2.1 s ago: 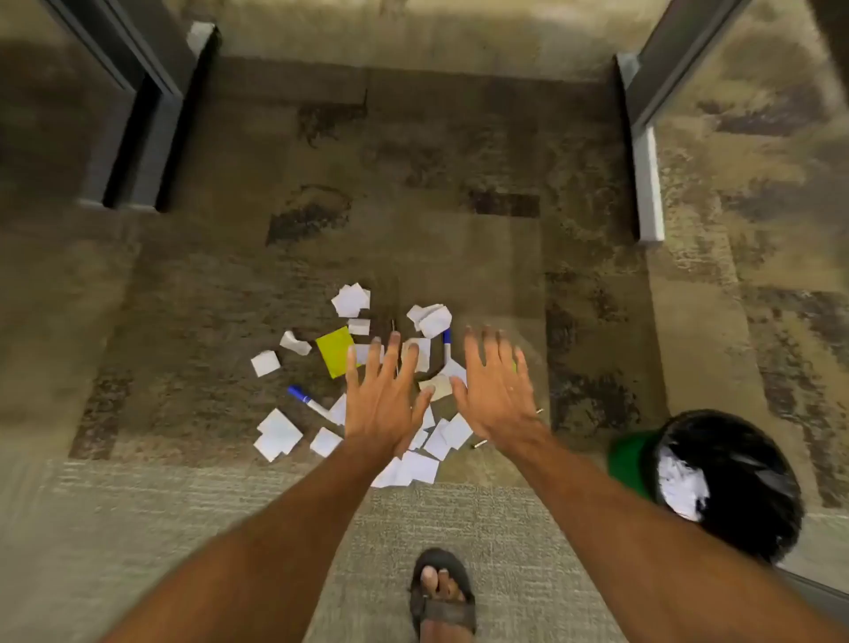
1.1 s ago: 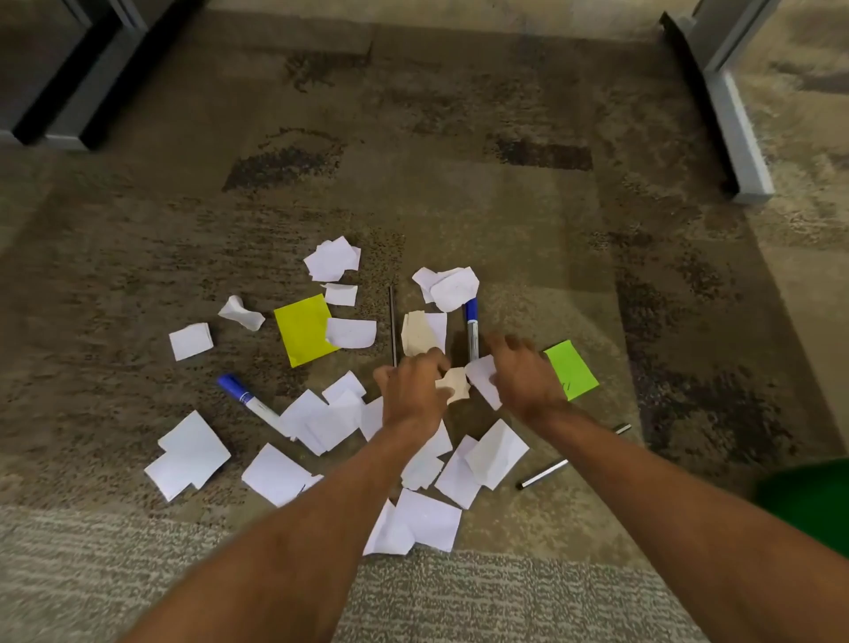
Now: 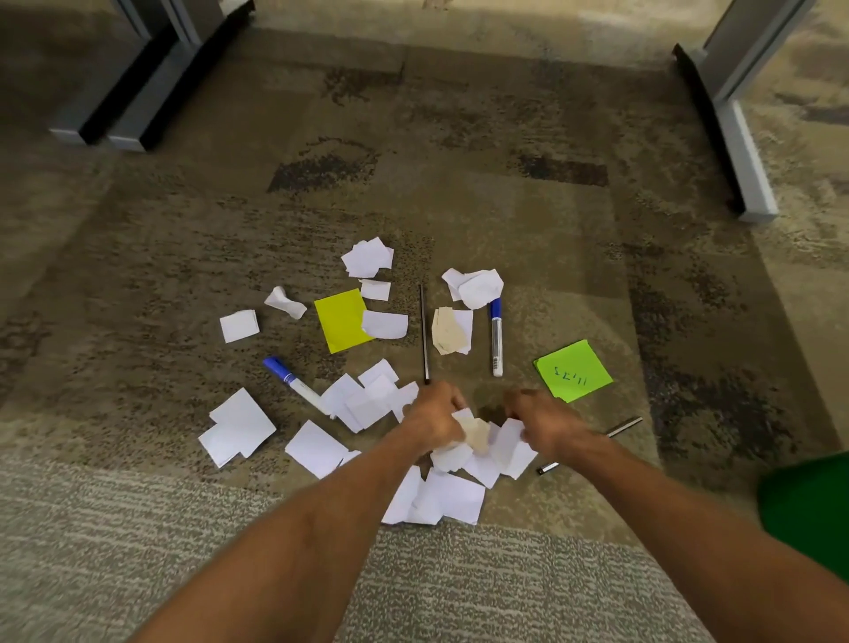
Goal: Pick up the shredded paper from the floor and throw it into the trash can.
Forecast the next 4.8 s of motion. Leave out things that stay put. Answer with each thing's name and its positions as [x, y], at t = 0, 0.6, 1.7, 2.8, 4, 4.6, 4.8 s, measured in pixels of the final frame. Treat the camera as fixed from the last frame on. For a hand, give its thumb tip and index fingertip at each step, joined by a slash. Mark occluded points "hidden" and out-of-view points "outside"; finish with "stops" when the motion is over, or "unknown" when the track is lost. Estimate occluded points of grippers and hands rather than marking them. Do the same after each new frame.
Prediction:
bunch of white and beige paper scraps: [468, 432] [411, 414] [403, 329] [403, 334] [406, 310] [422, 302] [466, 277]
bunch of white paper scraps: [509, 445] [458, 357] [485, 291] [489, 298] [458, 331] [500, 328] [537, 310]
left hand: [464, 433]/[465, 411] [389, 423]/[407, 367] [404, 340]/[393, 313] [395, 339]/[384, 305] [402, 319]/[387, 280] [432, 293]/[406, 277] [477, 270]/[454, 259]
right hand: [529, 428]/[511, 408] [471, 349]/[451, 318] [483, 296]/[494, 284] [490, 294]/[492, 272] [464, 316]/[462, 290] [505, 319]/[507, 293] [548, 307]/[554, 280]

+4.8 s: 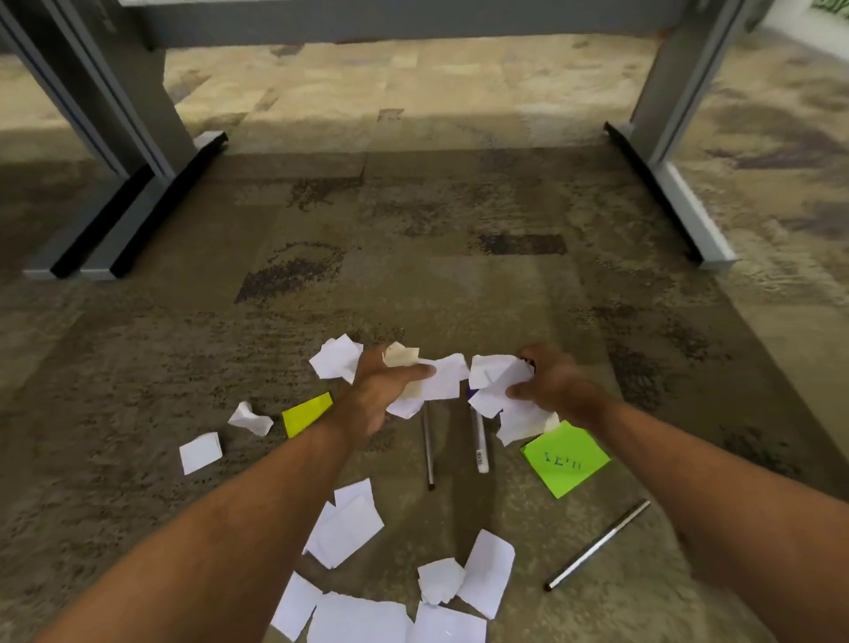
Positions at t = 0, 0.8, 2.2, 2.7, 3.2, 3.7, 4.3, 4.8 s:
bunch of white paper scraps: [509, 396] outside hidden hidden hidden hidden hidden hidden
bunch of white paper scraps: [391, 617] [391, 617] [391, 617] [391, 617] [428, 585] outside outside [290, 602]
bunch of white paper scraps: [487, 573] [487, 573] [487, 573] [487, 573] [482, 566] [445, 636] [446, 639] [347, 527]
left hand: [439, 365]/[416, 355] outside [540, 431]/[524, 368] [436, 611]/[425, 554] [432, 581]/[422, 577] outside/[385, 637] outside/[375, 633] [299, 595]/[278, 580]
right hand: [519, 393]/[521, 362] outside [585, 414]/[587, 351] [481, 583]/[436, 522] [499, 592]/[469, 549] outside/[441, 611] outside/[445, 619] [354, 566]/[366, 533]

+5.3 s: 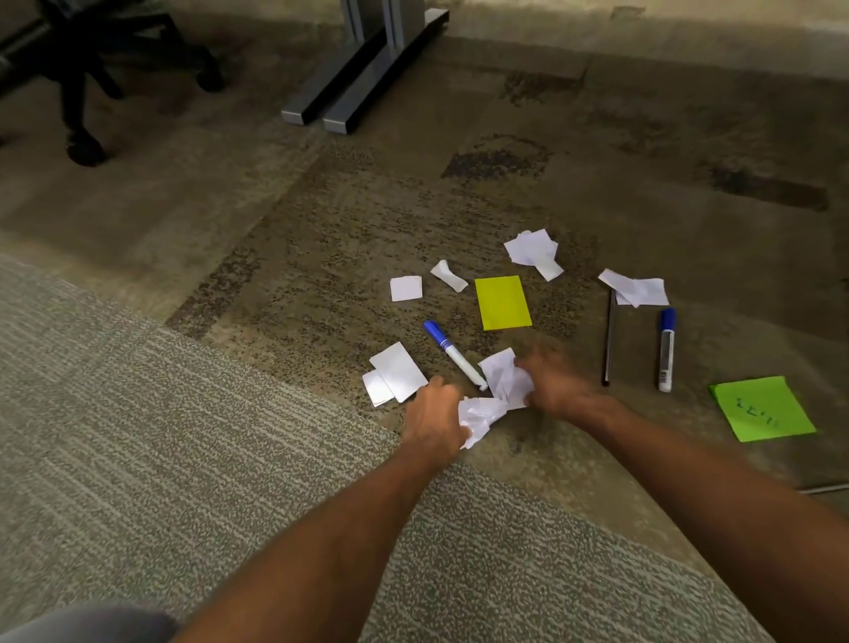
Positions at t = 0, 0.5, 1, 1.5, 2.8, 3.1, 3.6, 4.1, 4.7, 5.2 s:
bunch of white paper scraps: [479, 416] [432, 394] [408, 370] [438, 338] outside outside hidden hidden hidden hidden
bunch of white paper scraps: [508, 379] [519, 375] [517, 375] [540, 362] outside outside hidden hidden hidden hidden
small bunch of white paper scraps: [533, 252] [533, 252] [533, 252] [533, 252] [533, 252] [533, 252] [533, 252] [533, 252] [533, 252] [549, 245]
small bunch of white paper scraps: [634, 289] [634, 289] [634, 289] [634, 289] [634, 289] [634, 289] [634, 289] [634, 289] [634, 289] [615, 288]
left hand: [469, 426]/[457, 394] [447, 406]/[422, 371] [415, 384]/[383, 359] [435, 350]/[431, 306] outside outside outside [622, 293]/[615, 249] [549, 292]/[544, 263] [561, 269]/[551, 228]
right hand: [526, 393]/[516, 351] [535, 396]/[516, 337] [527, 387]/[516, 335] [580, 346]/[560, 319] outside outside outside [698, 288]/[712, 258] [632, 301]/[619, 266] [636, 302]/[619, 279]

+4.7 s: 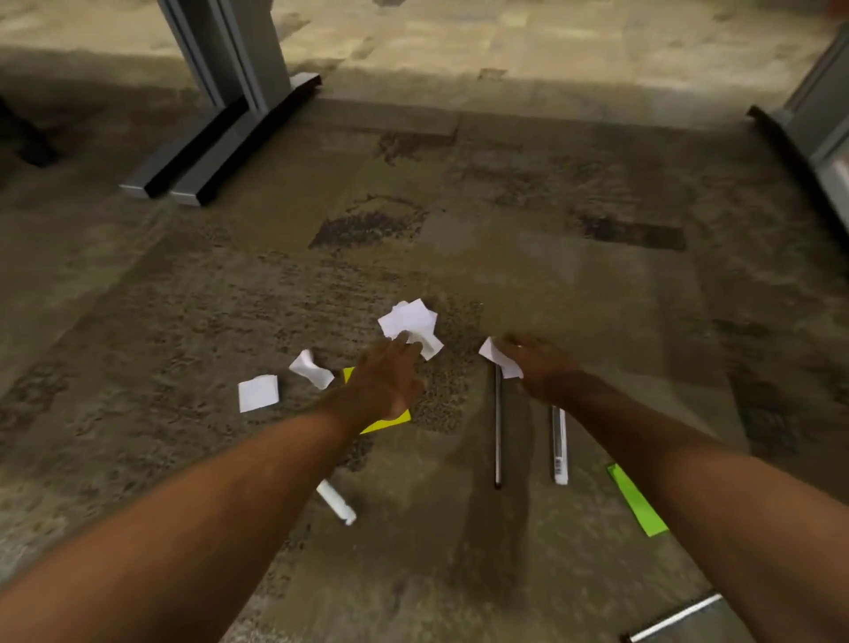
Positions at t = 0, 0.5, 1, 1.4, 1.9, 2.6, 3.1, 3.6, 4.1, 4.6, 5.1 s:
small bunch of white paper scraps: [410, 325] [426, 317] [417, 315] [376, 311] [242, 383] [242, 386] [304, 323] [422, 324] [414, 318] [466, 304] [731, 324]
small bunch of white paper scraps: [500, 357] [500, 359] [500, 359] [509, 362] [425, 336] [288, 372] [473, 333] [509, 370] [505, 358] [533, 323] outside
left hand: [424, 379]/[418, 341] [439, 345]/[424, 299] [419, 333]/[427, 324] [364, 313]/[375, 300] [241, 399]/[258, 362] [252, 409]/[259, 384] [294, 347]/[304, 315] [433, 343]/[420, 312] [418, 346]/[418, 325] [447, 303]/[451, 286] [694, 332]/[715, 294]
right hand: [517, 374]/[500, 335] [523, 373]/[503, 347] [524, 372]/[505, 338] [528, 355]/[517, 349] [419, 340]/[428, 331] [293, 376]/[300, 363] [496, 335]/[495, 330] [515, 391]/[512, 355] [523, 365]/[516, 342] [548, 321]/[551, 309] outside

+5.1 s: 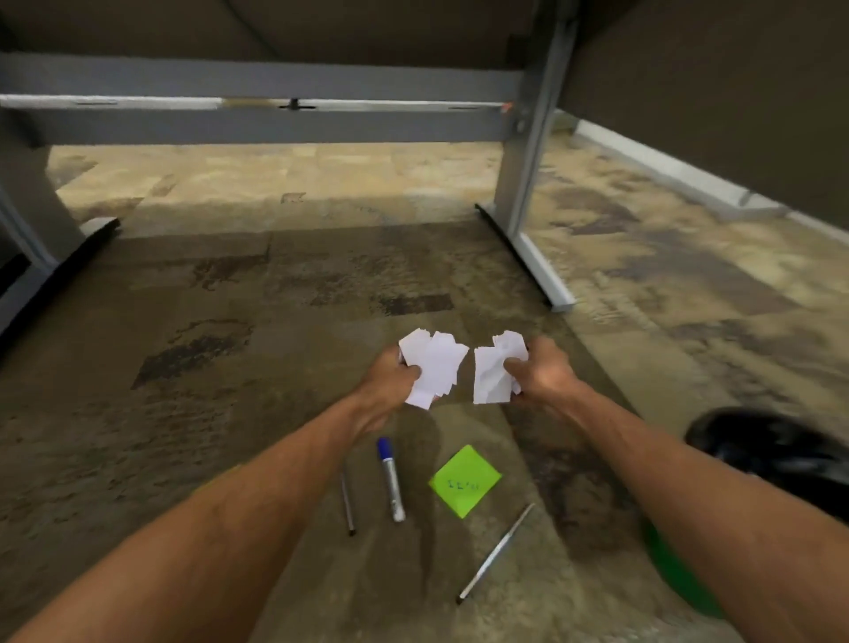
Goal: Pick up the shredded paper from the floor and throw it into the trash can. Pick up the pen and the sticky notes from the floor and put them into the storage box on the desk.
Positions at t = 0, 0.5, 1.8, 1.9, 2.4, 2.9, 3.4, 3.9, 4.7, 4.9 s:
white marker with blue cap: [177, 609] [177, 609] [177, 609] [177, 609] [177, 609] [177, 609] [171, 613] [157, 552] [298, 513] [305, 515]
white marker with blue cap: [391, 479] [391, 479] [391, 479] [391, 479] [391, 479] [391, 479] [377, 454] [373, 448] [317, 504] [325, 510]
small bunch of white paper scraps: [432, 365] [768, 392] hidden hidden hidden hidden hidden hidden hidden hidden
small bunch of white paper scraps: [499, 367] [820, 407] hidden hidden hidden hidden hidden hidden hidden hidden
left hand: [414, 375]/[423, 349] [744, 405]/[742, 389] [580, 437]/[573, 374] [519, 441]/[510, 382] [311, 521]/[298, 468] [240, 566]/[225, 520] [219, 623]/[179, 559] [174, 586]/[175, 531] [312, 505]/[314, 483] [328, 498]/[323, 484]
right hand: [506, 364]/[512, 366] [845, 430]/[823, 386] [590, 425]/[582, 358] [531, 427]/[519, 368] [373, 483]/[353, 446] [331, 512]/[315, 493] [370, 490]/[362, 476] [378, 478]/[375, 462] [313, 531]/[311, 492] [321, 532]/[319, 502]

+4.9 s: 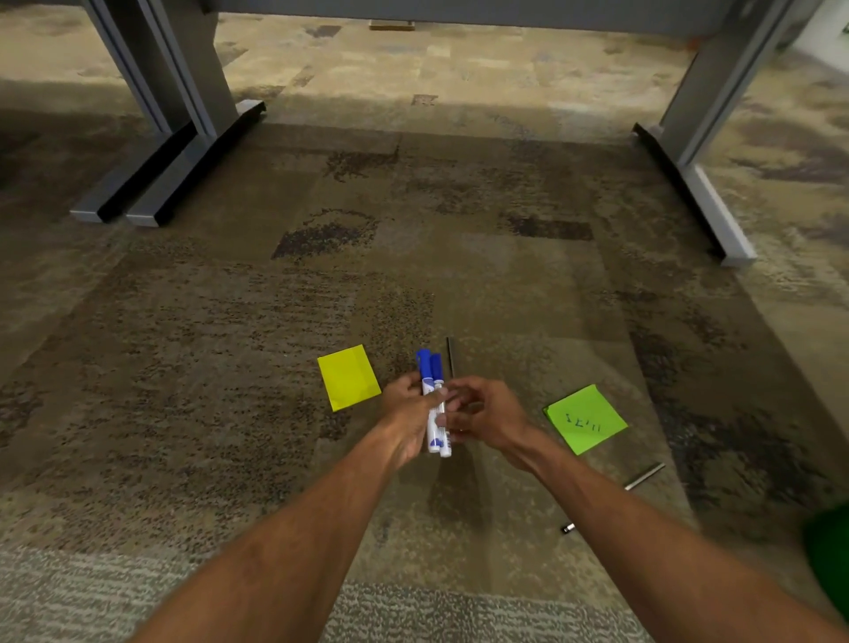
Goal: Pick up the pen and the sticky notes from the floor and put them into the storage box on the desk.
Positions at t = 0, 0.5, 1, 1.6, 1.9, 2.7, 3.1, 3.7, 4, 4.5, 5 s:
white marker with blue cap: [428, 402] [498, 432] [498, 425] [381, 408] [345, 417] [372, 415] [419, 332] hidden hidden hidden hidden
white marker with blue cap: [442, 404] [511, 440] [512, 432] [392, 409] [355, 418] [383, 416] [434, 330] hidden hidden hidden hidden
thin black and silver pen: [451, 361] [451, 361] [451, 361] [451, 361] [451, 361] [452, 386] [490, 307] hidden hidden hidden hidden
thin black and silver pen: [614, 497] [609, 506] [616, 510] [457, 393] [432, 396] [463, 395] [503, 304] hidden hidden hidden hidden
left hand: [447, 394]/[445, 379] [530, 435]/[517, 412] [529, 418]/[516, 402] [396, 396]/[388, 382] [360, 404]/[352, 394] [390, 401]/[383, 388] [450, 319]/[442, 301] unknown
right hand: [439, 423]/[440, 395] [639, 468]/[643, 465] [636, 468]/[639, 466] [459, 385]/[460, 379] [431, 390]/[444, 370] [453, 393]/[459, 389] [480, 320]/[482, 309] unknown

